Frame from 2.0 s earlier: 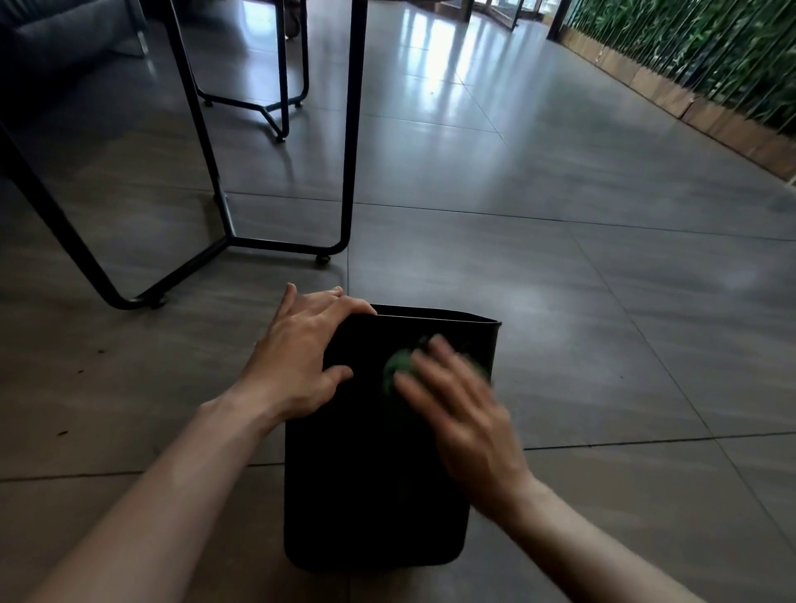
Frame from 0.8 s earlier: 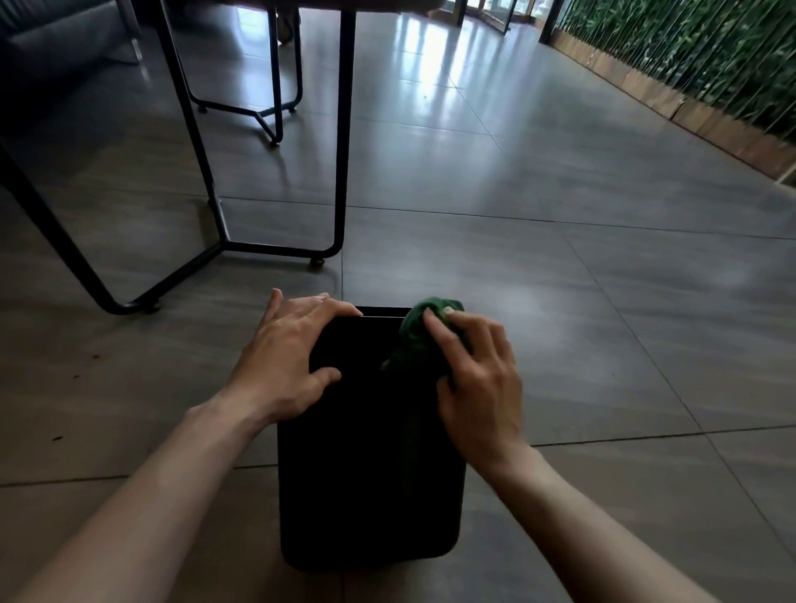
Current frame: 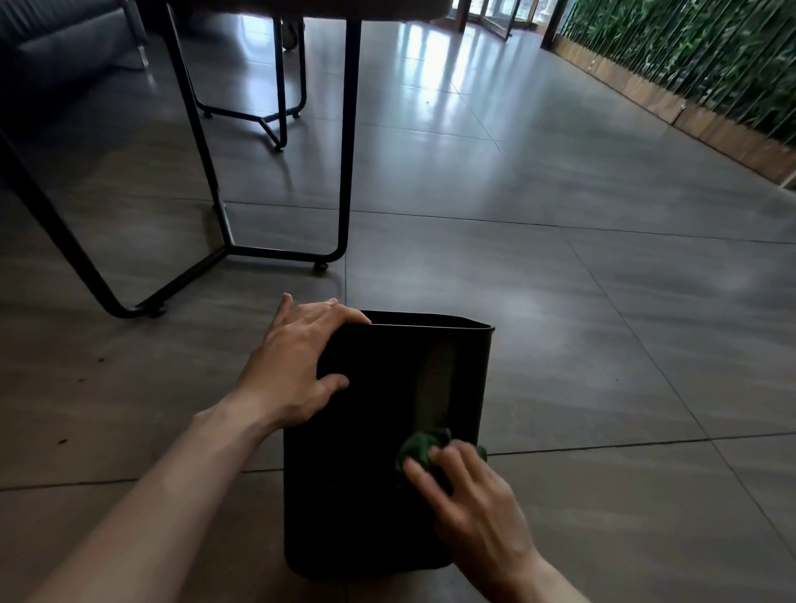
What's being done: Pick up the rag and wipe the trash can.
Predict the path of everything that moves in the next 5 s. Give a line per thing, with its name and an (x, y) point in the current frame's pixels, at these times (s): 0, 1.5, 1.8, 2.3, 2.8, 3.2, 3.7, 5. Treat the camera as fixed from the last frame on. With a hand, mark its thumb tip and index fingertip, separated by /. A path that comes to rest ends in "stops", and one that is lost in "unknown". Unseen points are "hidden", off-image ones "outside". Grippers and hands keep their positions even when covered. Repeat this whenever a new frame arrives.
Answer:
green rag: (430, 454) (404, 416) (423, 373) (409, 422) (401, 444) (403, 476) (407, 481) (417, 407)
right hand: (434, 482)/(413, 457) (407, 450)/(383, 418) (447, 402)/(426, 359) (416, 452)/(389, 423) (403, 473)/(377, 449) (393, 502)/(364, 492) (398, 504)/(371, 496) (423, 442)/(404, 406)

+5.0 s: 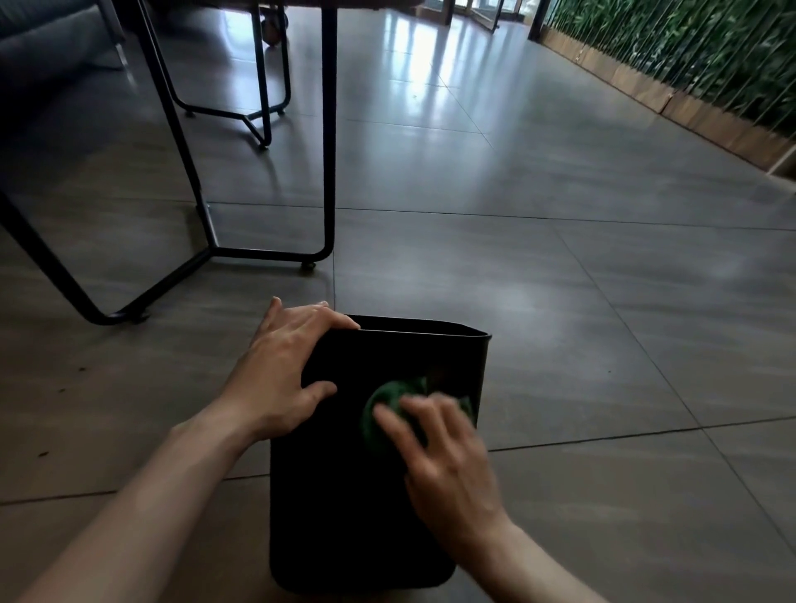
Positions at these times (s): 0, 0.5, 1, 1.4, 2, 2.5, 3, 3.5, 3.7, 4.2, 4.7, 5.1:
black trash can: (371, 453) (370, 455) (353, 459) (327, 461) (355, 448) (334, 445) (332, 449) stops
green rag: (403, 408) (426, 383) (547, 360) (515, 398) (472, 407) (396, 363) (341, 353) (356, 462) (361, 458) (352, 339) (362, 362) (391, 495)
left hand: (334, 386)/(356, 323) (332, 387)/(351, 326) (297, 398)/(316, 340) (250, 411)/(268, 355) (301, 329)/(303, 263) (316, 348)/(325, 282) (303, 343)/(329, 284) (307, 352)/(319, 291) (304, 354)/(317, 292) (304, 356)/(319, 295) (309, 357)/(327, 298) (311, 361)/(326, 302)
right hand: (410, 443)/(389, 407) (451, 421)/(434, 367) (569, 308)/(546, 327) (488, 384)/(443, 343) (413, 358)/(418, 332) (370, 320)/(393, 305) (321, 355)/(354, 323) (291, 553)/(282, 529) (291, 526)/(298, 533) (339, 371)/(360, 305) (361, 393)/(343, 352) (359, 557)/(317, 545)

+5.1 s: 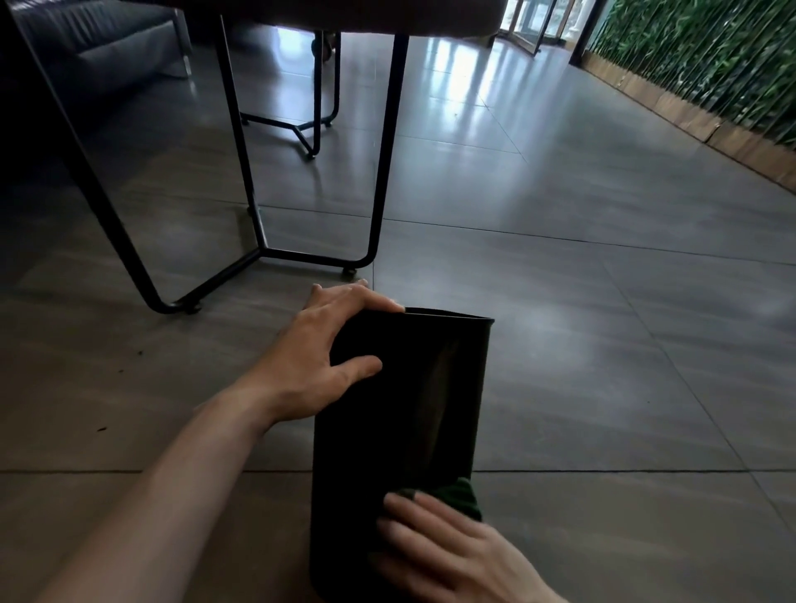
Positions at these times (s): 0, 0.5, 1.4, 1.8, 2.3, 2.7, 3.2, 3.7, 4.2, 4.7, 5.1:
black trash can: (396, 454) (393, 450) (396, 451) (400, 455) (401, 453) (402, 448) (401, 446) stops
green rag: (442, 502) (447, 513) (431, 364) (454, 342) (451, 337) (432, 403) (434, 442) (442, 469) (436, 462) (434, 455) (426, 380)
right hand: (408, 561)/(369, 544) (414, 573)/(375, 550) (429, 405)/(414, 365) (467, 371)/(460, 320) (460, 363)/(455, 312) (439, 437)/(416, 402) (425, 478)/(396, 449) (409, 517)/(379, 494) (402, 516)/(369, 494) (400, 498)/(376, 471) (415, 405)/(406, 365)

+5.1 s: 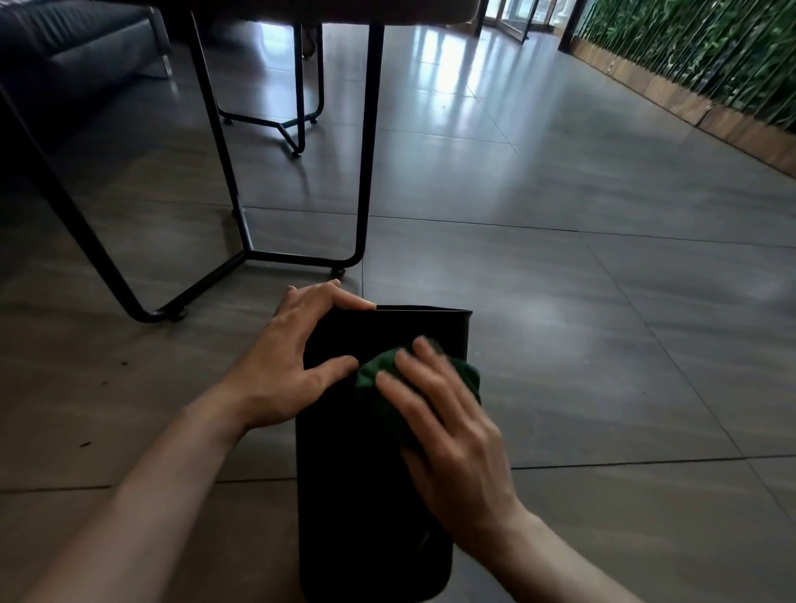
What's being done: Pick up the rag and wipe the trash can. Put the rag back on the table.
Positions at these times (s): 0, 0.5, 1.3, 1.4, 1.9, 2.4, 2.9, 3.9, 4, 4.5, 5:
black trash can: (379, 454) (380, 454) (358, 457) (350, 458) (332, 452) (317, 442) (389, 403) (377, 409) (376, 411) (379, 404) (379, 404)
green rag: (408, 387) (411, 362) (539, 411) (544, 395) (508, 412) (487, 424) (541, 455) (555, 459) (560, 459) (585, 288) (575, 296)
left hand: (355, 358)/(372, 306) (355, 358)/(371, 305) (313, 379)/(329, 325) (303, 390)/(318, 339) (237, 390)/(262, 340) (214, 294)/(259, 305) (286, 338)/(290, 324) (279, 346)/(282, 342) (277, 346)/(281, 349) (705, 350)/(576, 293) (535, 346)/(537, 286)
right hand: (397, 413)/(386, 372) (405, 392)/(402, 342) (547, 344)/(540, 347) (551, 335)/(534, 349) (504, 349)/(506, 368) (466, 347)/(448, 374) (514, 361)/(512, 388) (503, 382)/(508, 358) (508, 378)/(517, 362) (594, 168)/(540, 203) (618, 343)/(624, 277)

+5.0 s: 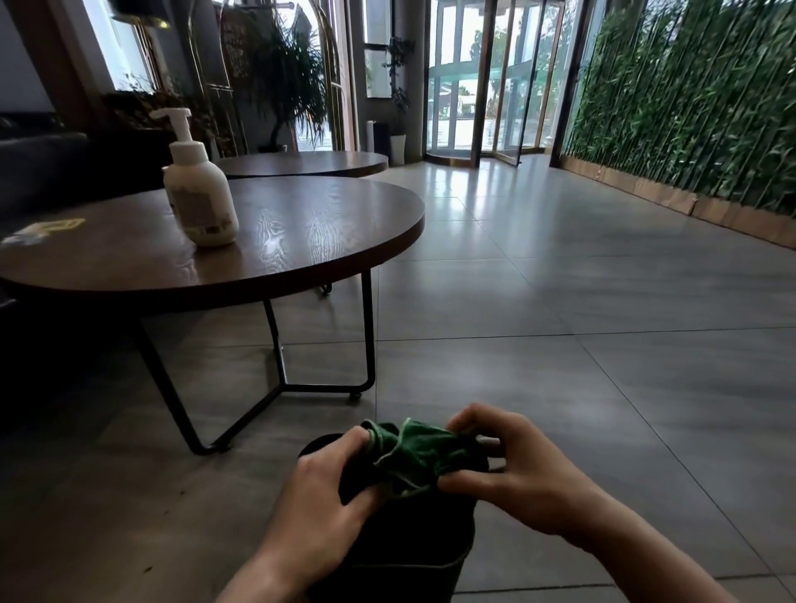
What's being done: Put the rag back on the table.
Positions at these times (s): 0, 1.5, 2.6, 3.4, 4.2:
green rag: (417, 458) outside outside (353, 154) (343, 201)
left hand: (397, 487)/(393, 455) outside outside (321, 159)/(336, 149) (356, 206)/(344, 190)
right hand: (439, 483)/(445, 443) outside outside (383, 159)/(368, 152) (358, 216)/(356, 197)

